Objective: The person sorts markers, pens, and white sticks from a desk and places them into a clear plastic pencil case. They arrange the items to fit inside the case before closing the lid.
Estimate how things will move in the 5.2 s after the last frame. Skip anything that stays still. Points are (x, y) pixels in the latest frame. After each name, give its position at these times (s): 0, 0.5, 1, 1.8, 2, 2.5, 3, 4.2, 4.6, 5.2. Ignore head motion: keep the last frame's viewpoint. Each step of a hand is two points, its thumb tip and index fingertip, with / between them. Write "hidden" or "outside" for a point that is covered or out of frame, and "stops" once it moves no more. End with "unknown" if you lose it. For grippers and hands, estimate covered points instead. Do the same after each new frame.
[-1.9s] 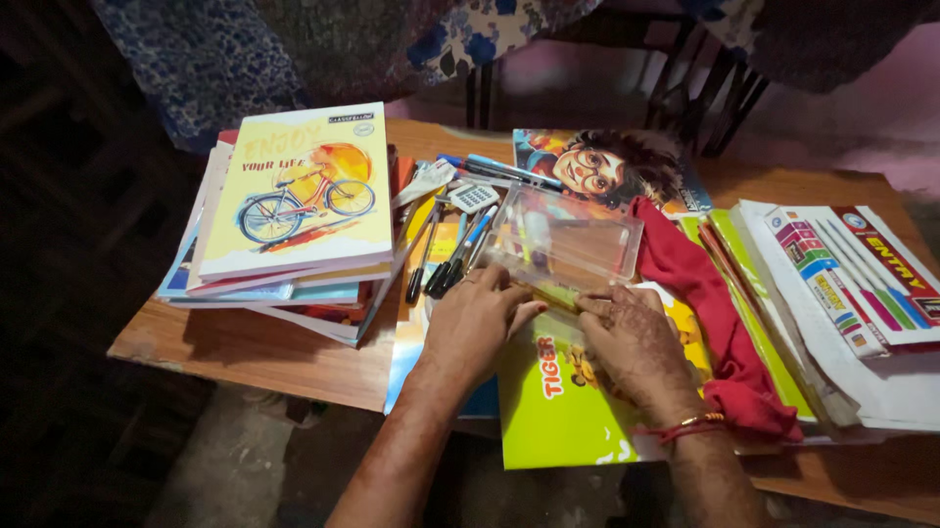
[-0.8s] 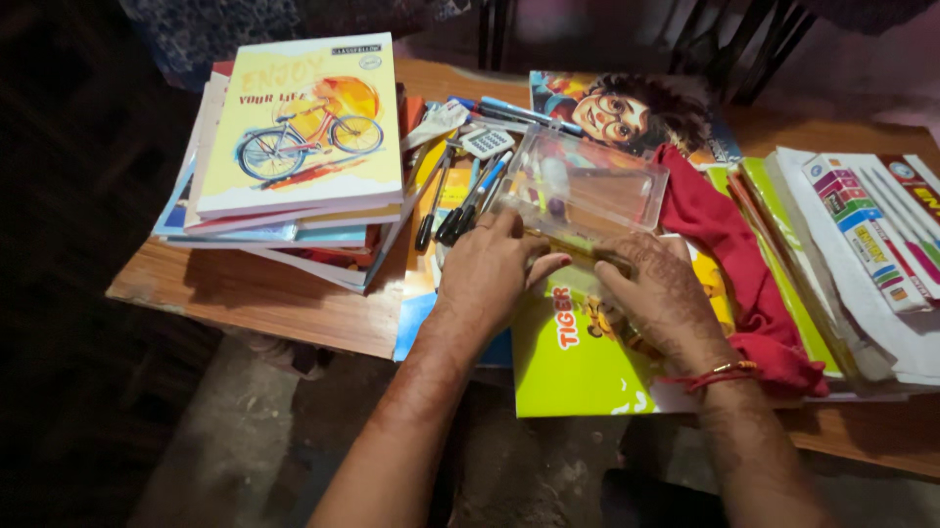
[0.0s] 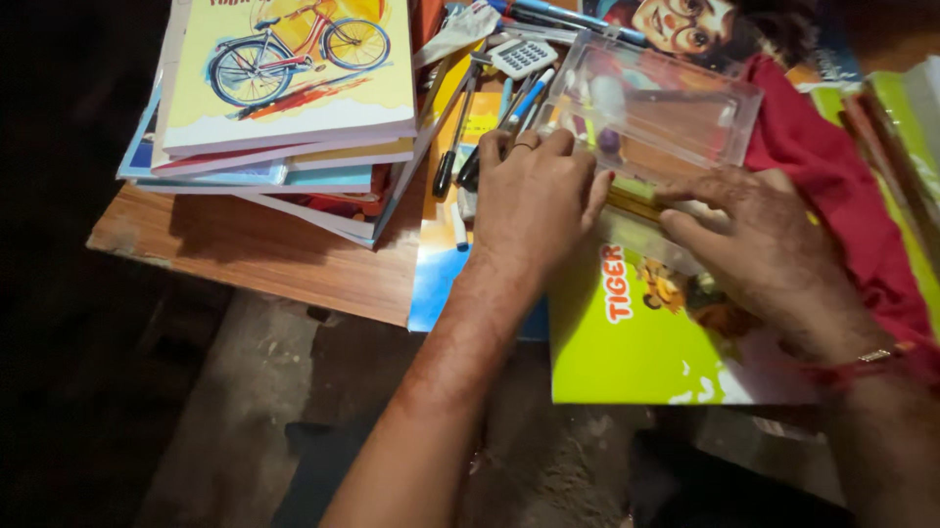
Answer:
pair of black-capped ballpoint pens: (492, 132) (492, 132) (492, 132) (506, 129) (503, 114) (545, 117) (605, 129) (612, 171) (613, 171) (614, 160)
left hand: (606, 175)/(583, 176) (596, 175)/(585, 155) (485, 152)/(492, 98) (502, 149)/(492, 129) (494, 140)/(485, 113) (546, 130)/(543, 96) (571, 161)/(585, 121) (568, 207)/(581, 164) (555, 193)/(573, 170) (563, 183)/(575, 172)
right hand: (669, 225)/(665, 199) (669, 211)/(665, 198) (688, 216)/(674, 206) (637, 235)/(630, 228) (635, 230)/(627, 225) (652, 223)/(668, 180) (649, 213)/(646, 175) (656, 222)/(649, 175) (654, 225)/(645, 194) (659, 218)/(652, 195)

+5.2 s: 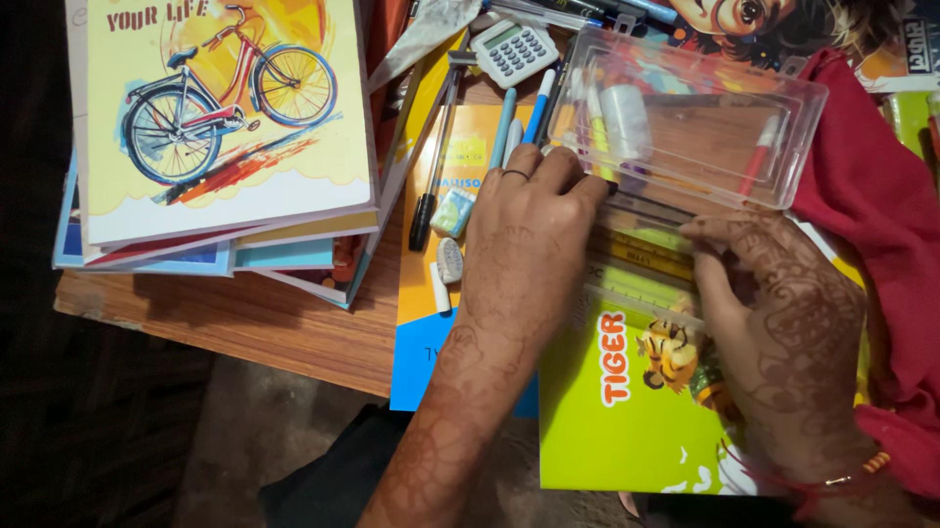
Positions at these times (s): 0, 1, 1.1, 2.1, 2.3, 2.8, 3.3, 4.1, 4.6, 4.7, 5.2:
clear plastic pencil case: (683, 179) (665, 182) (666, 182) (676, 177) (670, 177) (667, 179) (657, 179) stops
pair of black-capped ballpoint pens: (646, 208) (626, 217) stops
black-capped ballpoint pen: (436, 161) (469, 141) (470, 141) (679, 205) (667, 200) (652, 197) (633, 197) stops
pale teal pen: (502, 129) (502, 129) (502, 129) (502, 129) (502, 129) (502, 129) (502, 129) (518, 165) (554, 127) (585, 130) (689, 225)
left hand: (577, 211)/(594, 195) (447, 218)/(419, 162) (449, 216)/(417, 167) (606, 227)/(639, 185) (574, 225)/(595, 207) (568, 217)/(589, 199) (433, 182)/(450, 145) (528, 209)/(483, 190) (524, 170)/(507, 164) (542, 166)/(538, 145) (654, 243)/(682, 209)
right hand: (704, 257)/(696, 227) (698, 255)/(695, 236) (698, 255)/(695, 237) (728, 251)/(738, 212) (747, 254)/(732, 205) (716, 249)/(732, 217) (707, 240)/(726, 228) (710, 227)/(718, 227) (711, 224)/(717, 212) (721, 219)/(757, 171) (721, 248)/(721, 205)

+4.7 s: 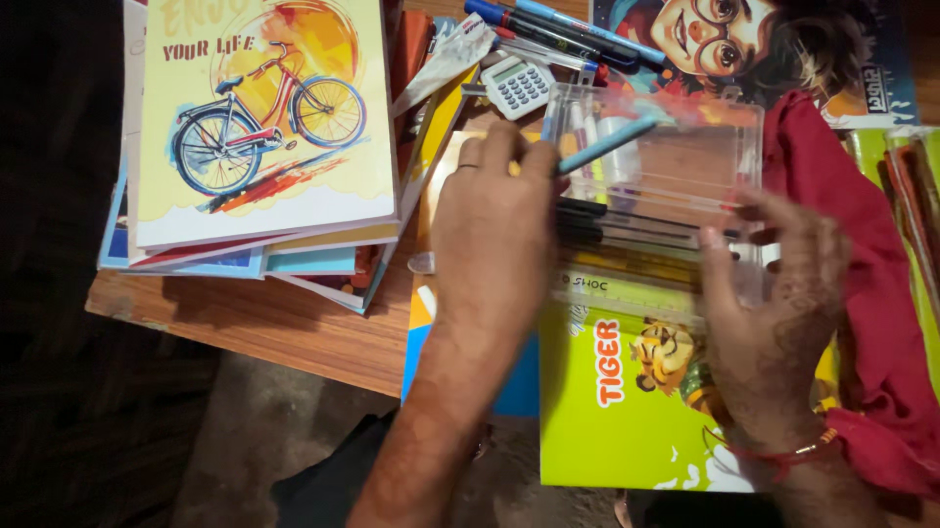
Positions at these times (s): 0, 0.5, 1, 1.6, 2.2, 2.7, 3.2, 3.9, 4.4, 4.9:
pale teal pen: (587, 154) (681, 242) (629, 258) (622, 257) (629, 252) stops
blue sketch marker with white cap: (548, 138) (548, 138) (548, 138) (548, 138) (548, 138) (548, 138) (560, 116) (528, 120) (509, 109) (509, 109)
slim black pen: hidden hidden hidden hidden hidden (528, 164) (551, 131) (555, 94) (600, 62) (648, 246)
left hand: (548, 185)/(545, 166) (648, 258)/(674, 227) (575, 251)/(590, 193) (568, 252)/(565, 204) (522, 204)/(516, 174) (534, 175)/(532, 127) (544, 167)/(538, 115) (518, 157)/(489, 91) (532, 130)/(509, 15) (587, 256)/(630, 215)
right hand: (709, 237)/(740, 194) (710, 263)/(709, 224) (673, 282)/(672, 253) (684, 278)/(665, 253) (704, 287)/(694, 255) (696, 302)/(686, 262) (694, 303)/(683, 266) (695, 297)/(684, 260) (693, 290)/(690, 244) (692, 267)/(696, 234)

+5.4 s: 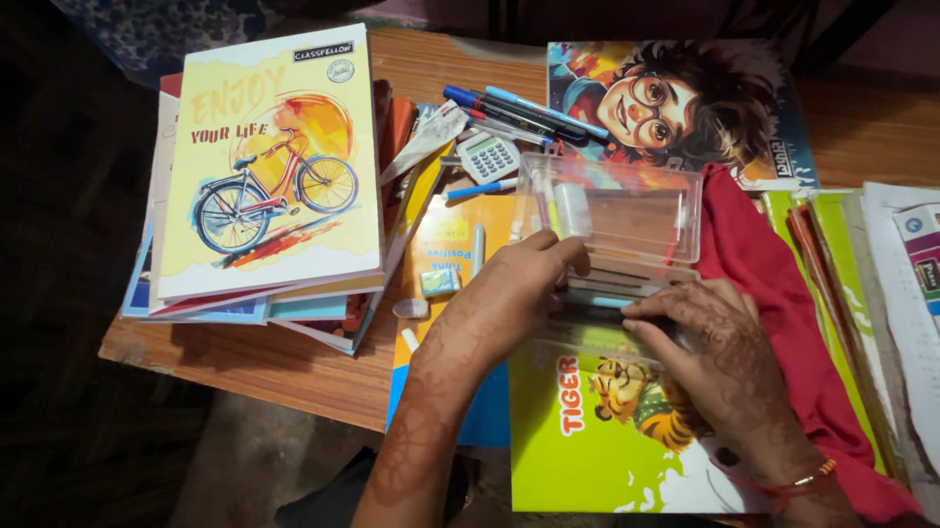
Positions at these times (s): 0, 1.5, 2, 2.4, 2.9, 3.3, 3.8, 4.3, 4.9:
light blue pen: (546, 113) (551, 99) hidden hidden hidden hidden (663, 297) (648, 274) (648, 264)
dark blue marker: (499, 111) hidden (447, 96) (454, 84) (470, 121) (542, 252) (546, 272) stops
red-capped pen and black marker: (521, 128) hidden hidden hidden hidden (607, 261) (599, 278) stops
left hand: (551, 305)/(576, 273) (516, 98)/(540, 58) (512, 147)/(526, 119) (512, 140)/(522, 115) (552, 160)/(562, 135) (568, 271)/(577, 249) (561, 288)/(571, 261) (558, 283)/(566, 255) (552, 293)/(577, 245)
right hand: (632, 334)/(634, 314) (565, 114)/(576, 79) (541, 166)/(521, 145) (524, 150)/(534, 133) (580, 188)/(586, 142) (609, 298)/(617, 238) (636, 323)/(636, 270) (685, 289)/(677, 268) (698, 271)/(696, 246)

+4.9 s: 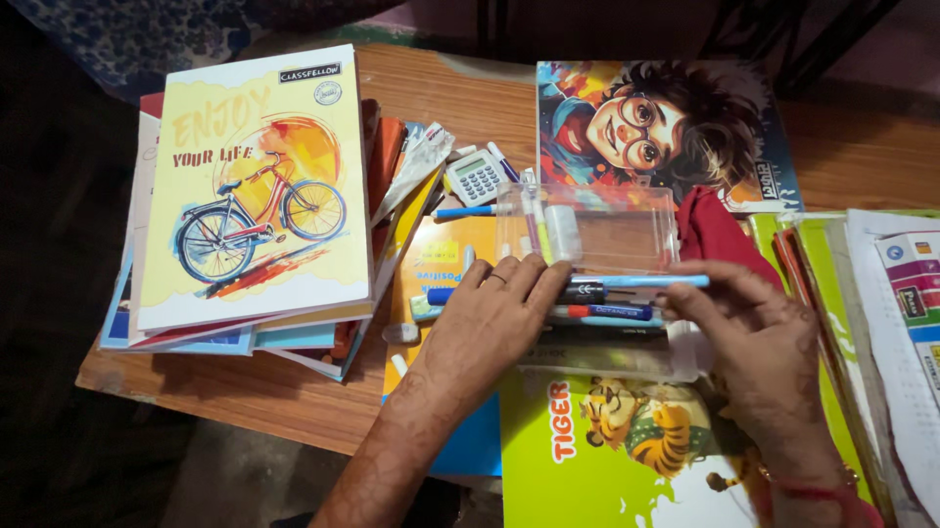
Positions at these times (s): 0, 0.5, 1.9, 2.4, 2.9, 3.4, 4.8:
light blue pen: (632, 282) (686, 249) (597, 326) (586, 357) stops
dark blue marker: (521, 301) (548, 301) (484, 160) (502, 174) (506, 178) (571, 210) (628, 277)
red-capped pen and black marker: (573, 302) (558, 297) (452, 201) (471, 208) (474, 212) (521, 239) (573, 288)
clear pen with blue end: hidden hidden (523, 250) (531, 262) (532, 262) (570, 289) (595, 363)
left hand: (531, 313)/(557, 263) (523, 311)/(549, 264) (475, 221)/(451, 197) (496, 232)/(466, 207) (500, 234)/(468, 208) (536, 265)/(523, 221) (566, 309)/(568, 261)
right hand: (683, 290)/(681, 263) (775, 256)/(757, 251) (656, 319)/(651, 305) (636, 356)/(631, 344) (633, 359)/(640, 345) (618, 318)/(622, 267) (644, 307)/(663, 242)

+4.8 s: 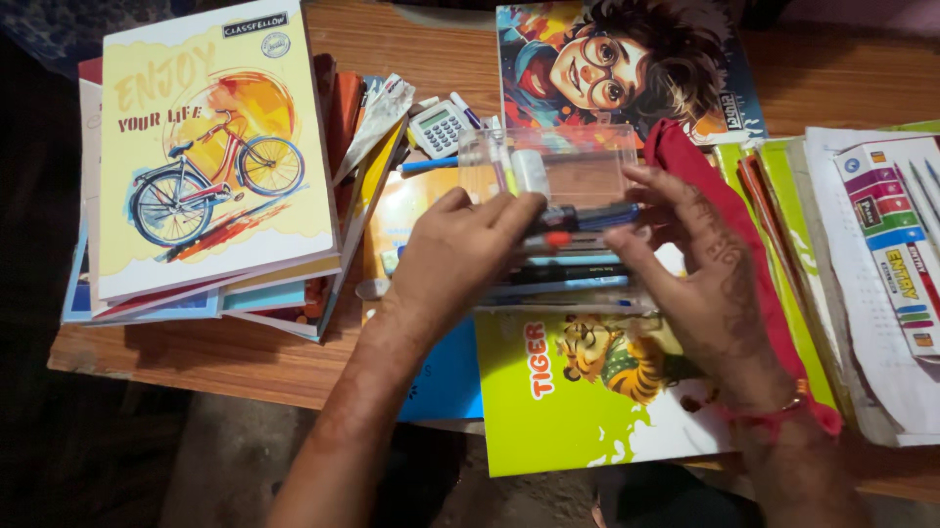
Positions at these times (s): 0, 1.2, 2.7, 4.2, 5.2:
dark blue marker: (595, 217) (568, 268) (547, 300) (547, 300) (529, 299)
red-capped pen and black marker: (540, 232) (489, 199) (466, 212) (447, 205) (447, 201)
left hand: (535, 254)/(534, 205) (493, 216)/(478, 192) (477, 227)/(460, 210) (469, 224)/(461, 209) (469, 219)/(462, 200)
right hand: (610, 244)/(626, 177) (546, 285)/(540, 247) (594, 243)/(598, 234) (567, 265)/(567, 250) (541, 288)/(532, 274)

